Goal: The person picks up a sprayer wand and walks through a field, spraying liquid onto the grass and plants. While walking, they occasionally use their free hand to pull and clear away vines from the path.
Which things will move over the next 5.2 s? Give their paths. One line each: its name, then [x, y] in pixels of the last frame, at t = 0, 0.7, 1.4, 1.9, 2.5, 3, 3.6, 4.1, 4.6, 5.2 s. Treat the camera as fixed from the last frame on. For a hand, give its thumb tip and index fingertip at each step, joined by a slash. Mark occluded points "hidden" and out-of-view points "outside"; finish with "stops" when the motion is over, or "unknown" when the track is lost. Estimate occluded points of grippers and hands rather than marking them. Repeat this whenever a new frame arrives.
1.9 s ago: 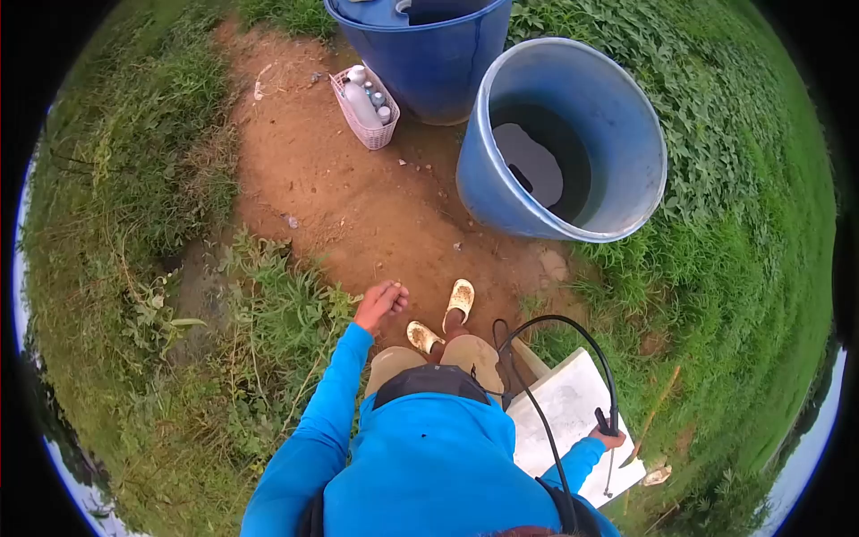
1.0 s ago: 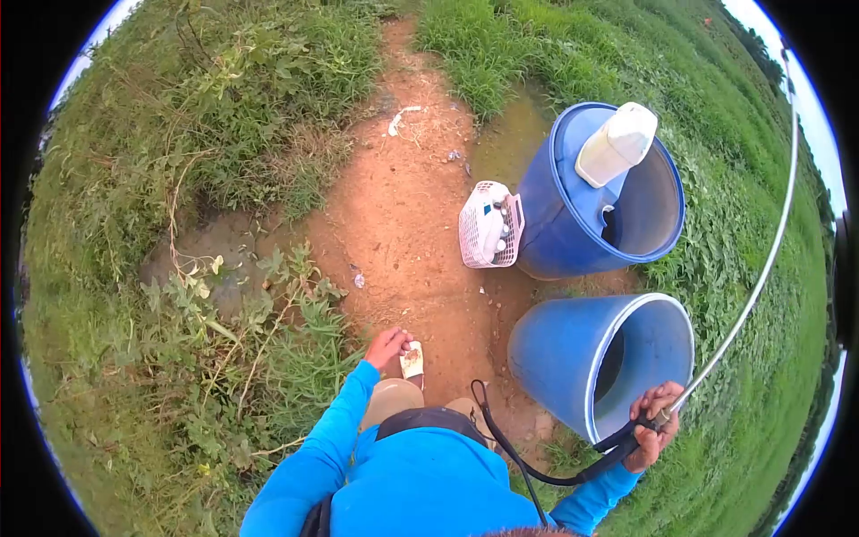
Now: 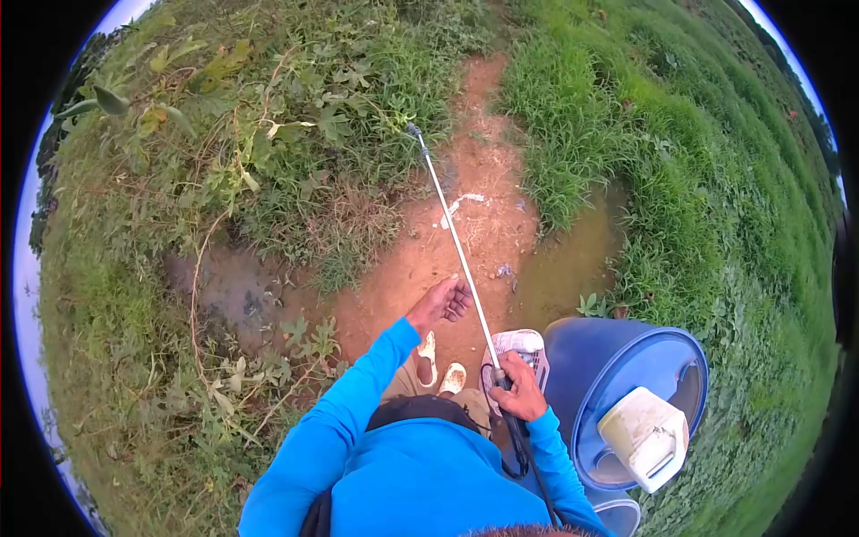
metal sprayer wand with black handle: [464, 263] [460, 30] outside outside outside outside outside outside outside outside
left hand: [454, 276]/[469, 294] [465, 23]/[469, 37] outside outside outside outside outside outside stops
right hand: [495, 389]/[503, 374] [523, 102]/[522, 107] [546, 36]/[553, 43] [539, 9]/[547, 13] outside outside outside outside outside outside

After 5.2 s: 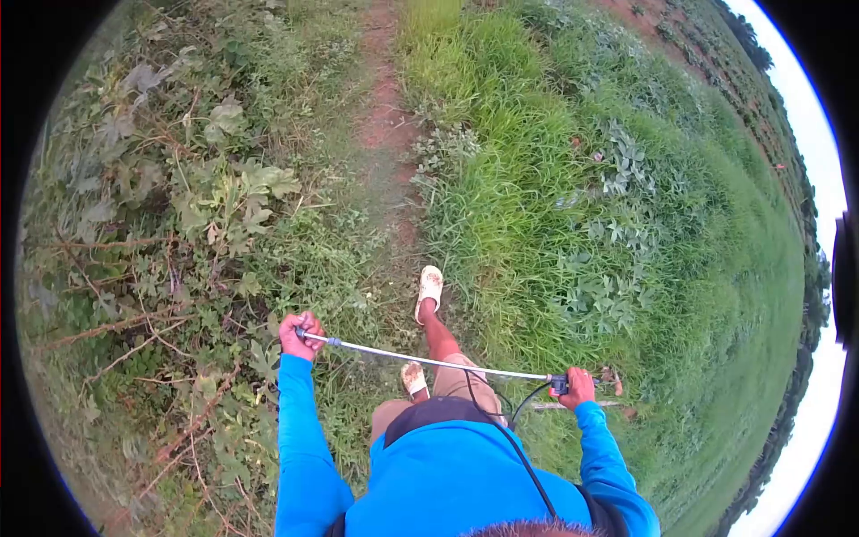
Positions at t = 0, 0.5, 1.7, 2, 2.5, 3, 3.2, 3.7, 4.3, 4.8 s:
metal sprayer wand with black handle: [440, 364] [440, 198] [405, 14] outside outside [420, 5] [432, 11] [459, 17] [450, 28] [432, 19]
left hand: [298, 316]/[302, 328] [294, 124]/[289, 143] outside outside outside outside outside outside outside outside
right hand: [554, 390]/[571, 377] [555, 273]/[568, 256] [476, 72]/[493, 73] [477, 49]/[490, 49] [435, 13]/[447, 15] [404, 13]/[410, 22] [403, 20]/[411, 30] [419, 24]/[422, 33] [412, 46]/[417, 53] [399, 34]/[399, 38]

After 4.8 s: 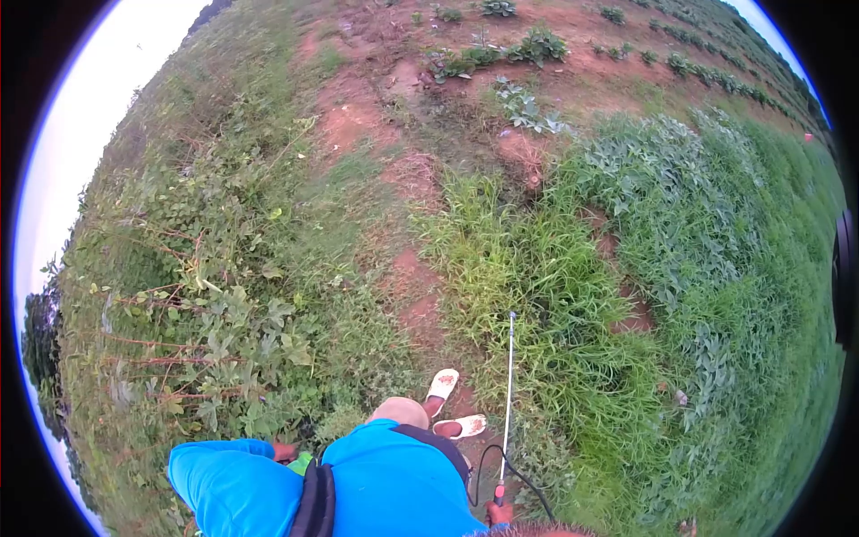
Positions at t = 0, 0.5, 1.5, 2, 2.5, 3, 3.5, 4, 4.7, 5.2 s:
metal sprayer wand with black handle: [509, 407] [522, 407] [556, 417] [581, 416] [587, 420] [573, 437] [595, 437] [597, 441] [525, 453] [493, 465]
left hand: [290, 468]/[290, 467] [292, 449]/[288, 448] [294, 442]/[286, 445] [299, 448]/[286, 446] [300, 445]/[287, 445] [368, 382]/[360, 377] [546, 496]/[564, 493] [522, 513]/[543, 508] [593, 377]/[577, 381] [528, 362]/[517, 348]
right hand: [487, 503]/[490, 508] [482, 506]/[485, 509] [484, 506]/[484, 510] [498, 506]/[495, 508] [517, 502]/[506, 512] [508, 501]/[501, 512] [515, 502]/[503, 512] [515, 503]/[506, 502] outside outside

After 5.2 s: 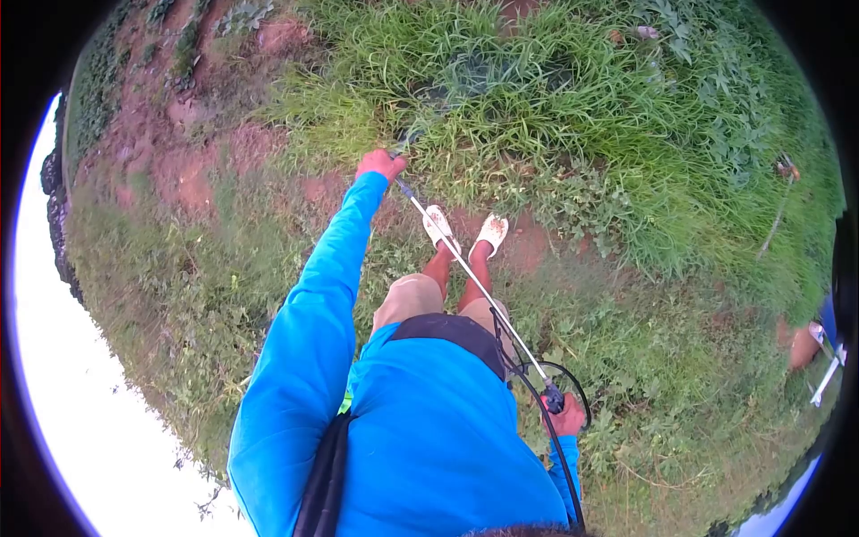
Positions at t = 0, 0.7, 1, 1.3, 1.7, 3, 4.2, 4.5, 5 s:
metal sprayer wand with black handle: [478, 282] [483, 307] [484, 309] [484, 317] [488, 322] [495, 328] [531, 375] [530, 381] [570, 333]
left hand: [403, 162]/[386, 161] [398, 198]/[403, 210] [400, 206]/[387, 211] [393, 213]/[397, 223] [399, 221]/[403, 229] [399, 254]/[403, 258] [471, 267]/[471, 277] [478, 266]/[477, 276] [476, 235]/[480, 251]
right hand: [547, 405]/[561, 403] [569, 420]/[582, 417] [574, 415]/[586, 413] [574, 419]/[588, 412] [576, 423]/[591, 420] [610, 418]/[621, 406] [589, 483]/[605, 481] [577, 488]/[591, 488] [555, 461]/[562, 461]

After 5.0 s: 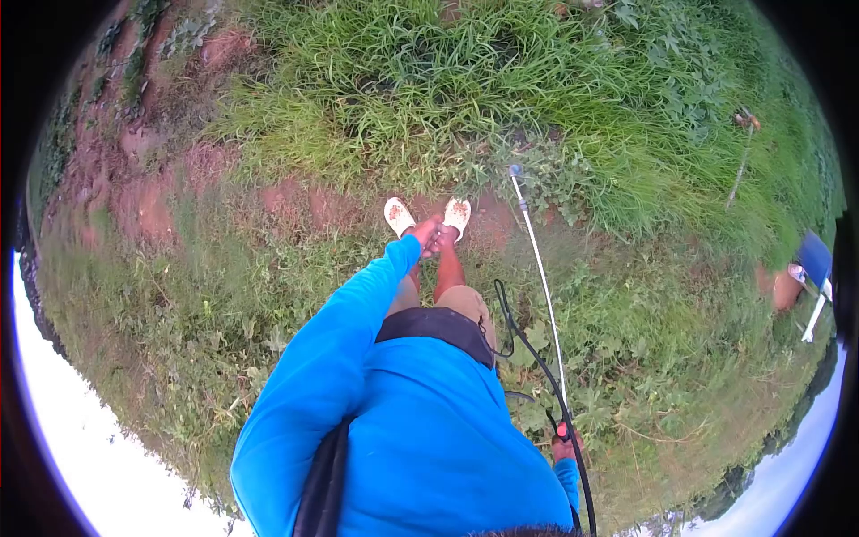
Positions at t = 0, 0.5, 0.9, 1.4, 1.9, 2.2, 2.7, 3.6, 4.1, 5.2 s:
metal sprayer wand with black handle: [549, 303] [493, 281] [465, 291] [477, 298] [460, 309] [450, 308] [452, 308] [460, 296] [442, 258] [600, 188]
left hand: [440, 218]/[446, 234] [397, 158]/[420, 162] [349, 206]/[364, 213] [367, 237]/[386, 243] [338, 278]/[357, 281] [328, 293]/[344, 296] [333, 291]/[345, 296] [341, 252]/[352, 259] [325, 190]/[326, 200] [361, 211]/[379, 227]
right hand: [557, 433]/[564, 432] [561, 408]/[574, 403] [582, 379]/[594, 365] [610, 375]/[622, 358] [616, 343]/[626, 318] [616, 323]/[622, 301] [626, 326]/[633, 305] [616, 354]/[628, 333] [586, 343]/[599, 331] [544, 343]/[543, 333]

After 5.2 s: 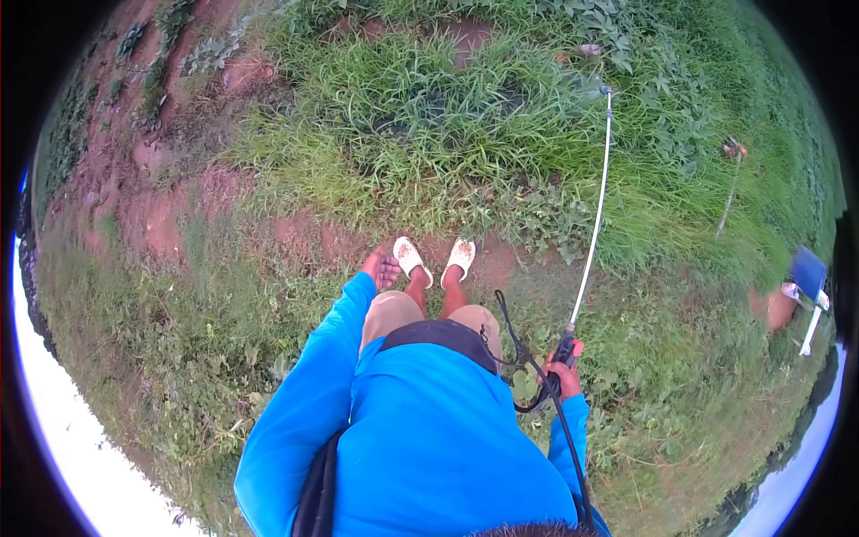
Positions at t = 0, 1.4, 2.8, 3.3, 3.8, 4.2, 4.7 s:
metal sprayer wand with black handle: [597, 228] [415, 91] [621, 54] outside outside outside outside
left hand: [382, 247]/[397, 263] [358, 269]/[367, 280] [358, 267]/[366, 274] [341, 186]/[351, 196] [323, 195]/[332, 204] [333, 177]/[340, 187] [361, 146]/[368, 155]
right hand: [550, 366]/[549, 358] [471, 230]/[475, 232] [608, 97]/[584, 110] [535, 13]/[511, 30] outside outside outside/[584, 7]

